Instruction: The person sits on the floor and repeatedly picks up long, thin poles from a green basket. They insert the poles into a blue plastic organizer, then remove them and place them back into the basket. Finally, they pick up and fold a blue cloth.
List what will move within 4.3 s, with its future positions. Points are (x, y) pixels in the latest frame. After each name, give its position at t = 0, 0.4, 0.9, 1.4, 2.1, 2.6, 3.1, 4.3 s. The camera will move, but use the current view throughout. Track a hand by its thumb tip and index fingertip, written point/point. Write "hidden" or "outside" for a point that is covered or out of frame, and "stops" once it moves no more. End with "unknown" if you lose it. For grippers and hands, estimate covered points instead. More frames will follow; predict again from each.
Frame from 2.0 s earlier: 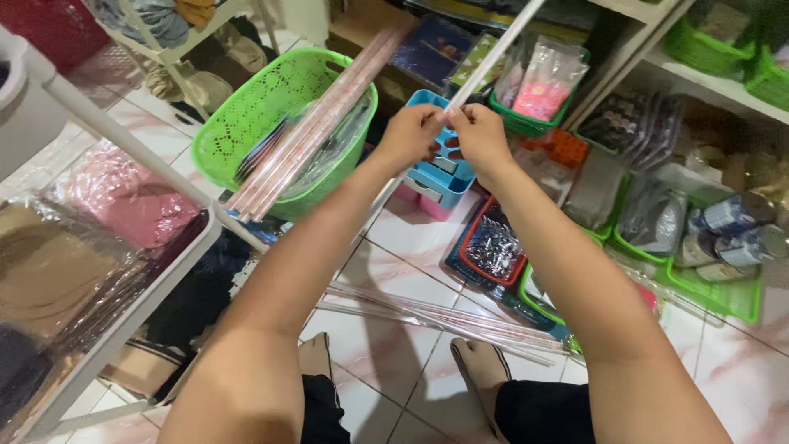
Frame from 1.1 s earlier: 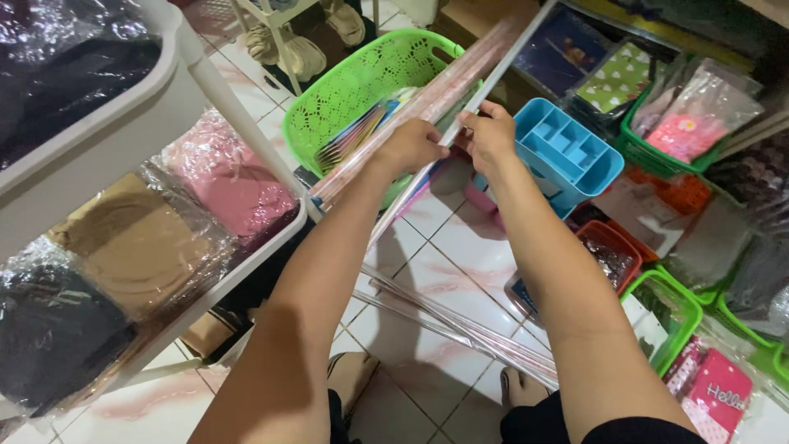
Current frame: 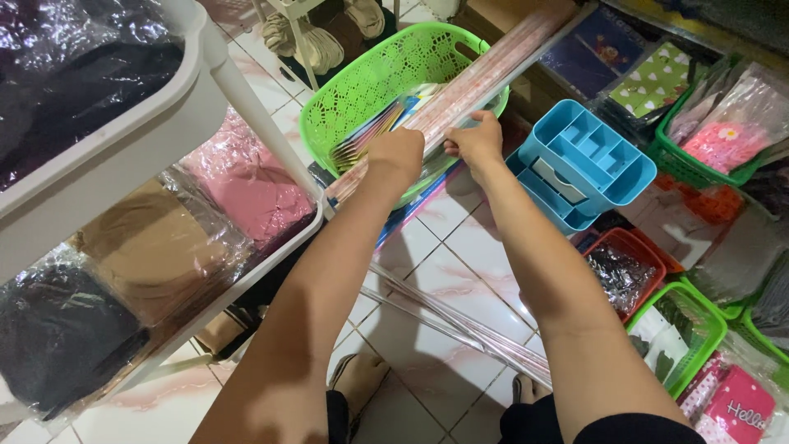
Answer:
long white plastic-wrapped roll: (444, 134) (442, 133) (445, 132) (461, 162) stops
long white plastic-wrapped roll: hidden hidden hidden hidden hidden (465, 339) (540, 272) (675, 182)
left hand: (409, 154)/(413, 150) (409, 162)/(412, 156) (414, 163)/(416, 156) (473, 191)/(475, 185) (479, 299)/(478, 299) (471, 319)/(463, 312) (516, 271)/(521, 269) (670, 185)/(673, 174)
right hand: (447, 131)/(470, 114) (441, 135)/(462, 116) (445, 134)/(467, 114) (491, 165)/(498, 154) (526, 299)/(522, 285) (521, 323)/(521, 311) (565, 316)/(558, 272) (717, 207)/(709, 197)

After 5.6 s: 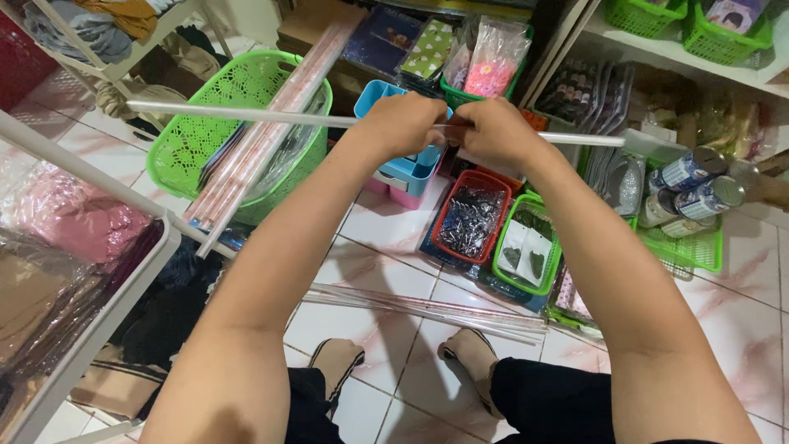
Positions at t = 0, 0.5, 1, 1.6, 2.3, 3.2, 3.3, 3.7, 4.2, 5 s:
long white plastic-wrapped roll: (385, 125) (368, 122) (314, 115) (310, 116) (409, 121) (431, 121) (417, 124) (426, 125) (459, 140) (498, 148)
left hand: (439, 142)/(437, 124) (436, 147)/(435, 137) (417, 135)/(412, 123) (388, 135)/(389, 121) (441, 121)/(420, 123) (444, 129)/(436, 122) (438, 129)/(430, 125) (425, 130)/(418, 127) (434, 142)/(425, 138) (414, 150)/(412, 146)
right hand: (457, 141)/(455, 132) (459, 148)/(455, 138) (475, 149)/(482, 138) (510, 149)/(510, 144) (474, 122)/(481, 117) (474, 125)/(485, 118) (465, 139)/(480, 124) (454, 134)/(459, 131) (451, 141)/(458, 137) (446, 150)/(450, 148)

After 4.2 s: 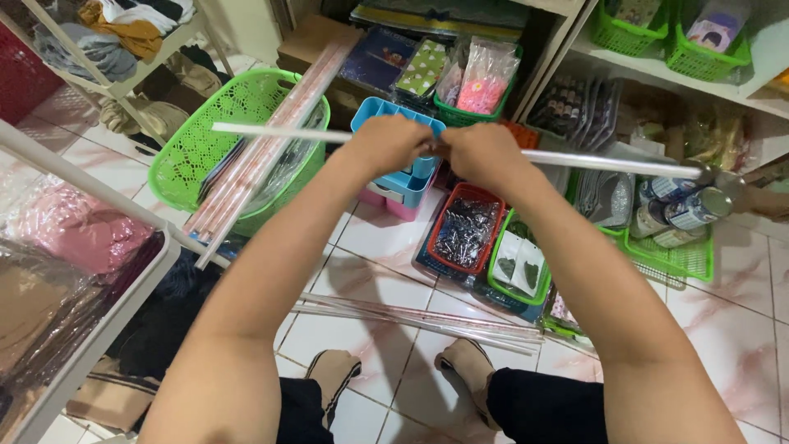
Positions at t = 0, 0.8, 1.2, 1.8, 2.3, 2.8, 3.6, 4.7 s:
long white plastic-wrapped roll: (454, 149) (492, 157) (511, 170) (543, 162) (561, 163) (573, 161) (444, 163) (427, 167)
left hand: (429, 152)/(421, 148) (410, 159)/(408, 155) (387, 175)/(388, 176) (374, 171)/(376, 166) (357, 173)/(363, 167) (362, 190)/(368, 179) (413, 174)/(412, 168) (412, 169)/(410, 165)
right hand: (445, 150)/(452, 147) (441, 159)/(445, 157) (452, 172)/(456, 170) (472, 165)/(471, 166) (471, 169)/(474, 170) (461, 175)/(462, 173) (453, 168)/(451, 165) (458, 171)/(460, 169)

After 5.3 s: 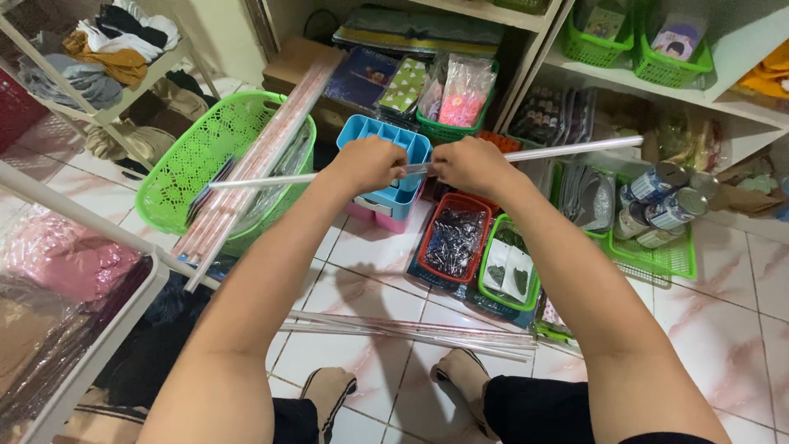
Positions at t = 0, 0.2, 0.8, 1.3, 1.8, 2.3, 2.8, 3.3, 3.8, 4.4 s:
long white plastic-wrapped roll: (425, 168) (423, 169) (421, 167) (416, 165) (418, 162) (399, 120) (372, 132) (325, 147) (292, 160) (282, 167)
left hand: (402, 177)/(401, 172) (399, 175)/(397, 172) (395, 171)/(397, 170) (399, 167)/(397, 165) (394, 167)/(393, 165) (382, 142)/(375, 139) (374, 149)/(364, 143) (315, 184)/(308, 182) (281, 200)/(268, 188) (252, 189)/(254, 183)
right hand: (436, 172)/(437, 170) (441, 175)/(440, 174) (431, 170)/(428, 170) (432, 167)/(430, 164) (424, 166)/(431, 162) (420, 126)/(422, 108) (376, 119)/(379, 126) (329, 130)/(333, 136) (301, 136)/(300, 134) (286, 156)/(296, 142)

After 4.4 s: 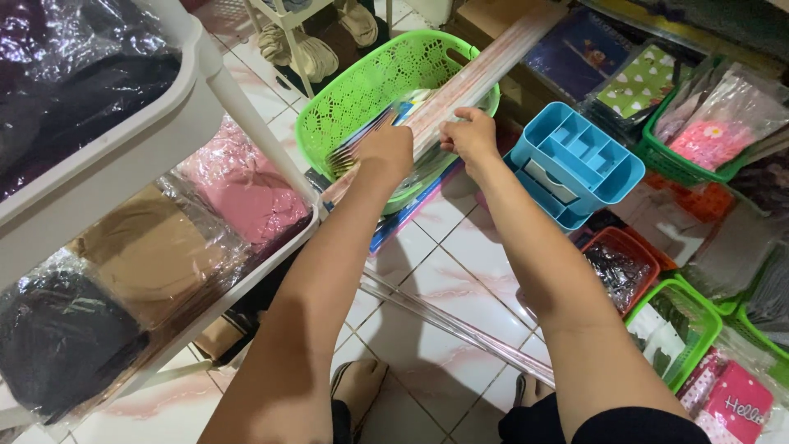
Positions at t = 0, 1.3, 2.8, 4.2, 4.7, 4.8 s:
long pink patterned roll: hidden hidden hidden (473, 313) (484, 306) (489, 299)
left hand: (399, 155)/(401, 147) (417, 164)/(393, 112) (407, 165)/(392, 129) (471, 296)/(467, 292) (458, 306)/(472, 288) (468, 304)/(475, 293)
right hand: (441, 125)/(454, 111) (427, 138)/(431, 113) (426, 159)/(406, 124) (515, 297)/(511, 296) (516, 290)/(513, 288) (522, 292)/(519, 289)

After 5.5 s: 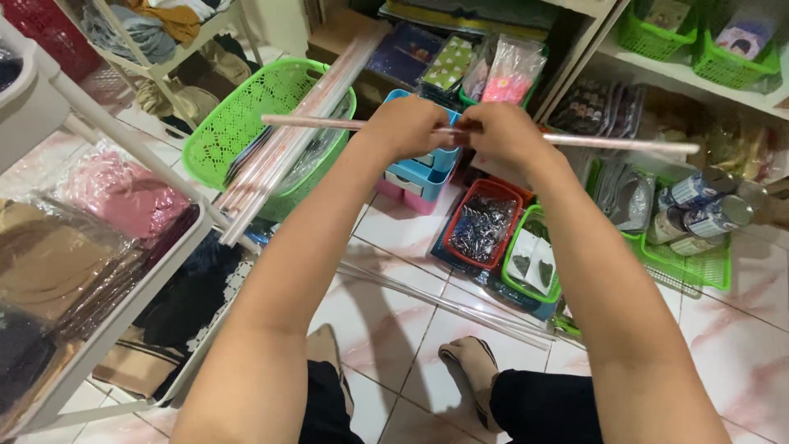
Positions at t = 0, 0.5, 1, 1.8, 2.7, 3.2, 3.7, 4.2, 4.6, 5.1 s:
long pink patterned roll: (478, 134) (478, 128) (471, 124) (441, 132) (367, 130) (348, 139) (340, 132) (380, 146) (428, 149) (491, 166)
left hand: (448, 143)/(440, 132) (455, 129)/(451, 121) (447, 129)/(445, 119) (447, 137)/(443, 131) (418, 143)/(414, 137) (413, 150)/(414, 146) (389, 149)/(388, 145) (425, 155)/(420, 151) (412, 150)/(410, 145) (385, 166)/(386, 161)
right hand: (470, 138)/(460, 126) (481, 130)/(468, 121) (472, 127)/(460, 121) (471, 138)/(462, 135) (479, 159)/(477, 150) (493, 161)/(489, 154) (515, 177)/(513, 171) (465, 162)/(463, 166) (478, 156)/(479, 163) (474, 164)/(471, 164)

